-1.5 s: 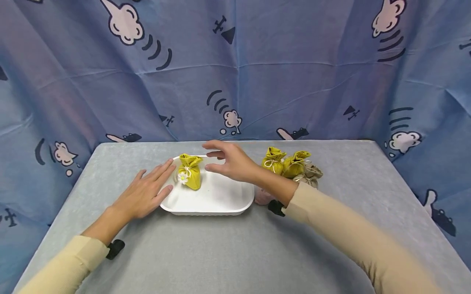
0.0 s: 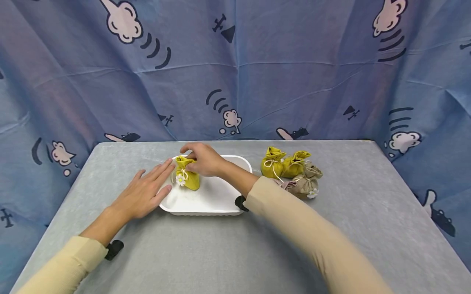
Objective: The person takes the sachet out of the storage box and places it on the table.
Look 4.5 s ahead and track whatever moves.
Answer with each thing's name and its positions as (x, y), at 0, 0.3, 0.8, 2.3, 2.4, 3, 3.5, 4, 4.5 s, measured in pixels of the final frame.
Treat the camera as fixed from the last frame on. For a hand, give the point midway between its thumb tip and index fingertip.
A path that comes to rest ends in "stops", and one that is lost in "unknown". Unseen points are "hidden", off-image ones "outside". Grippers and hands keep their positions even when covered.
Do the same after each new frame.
yellow-green drawstring sachet with white daisy: (188, 175) (190, 176) (201, 182) (262, 158) (268, 157) (291, 151) (313, 148) (332, 145) (329, 160)
right hand: (192, 161) (196, 160) (205, 165) (270, 138) (276, 137) (305, 127) (328, 125) (348, 124) (343, 142)

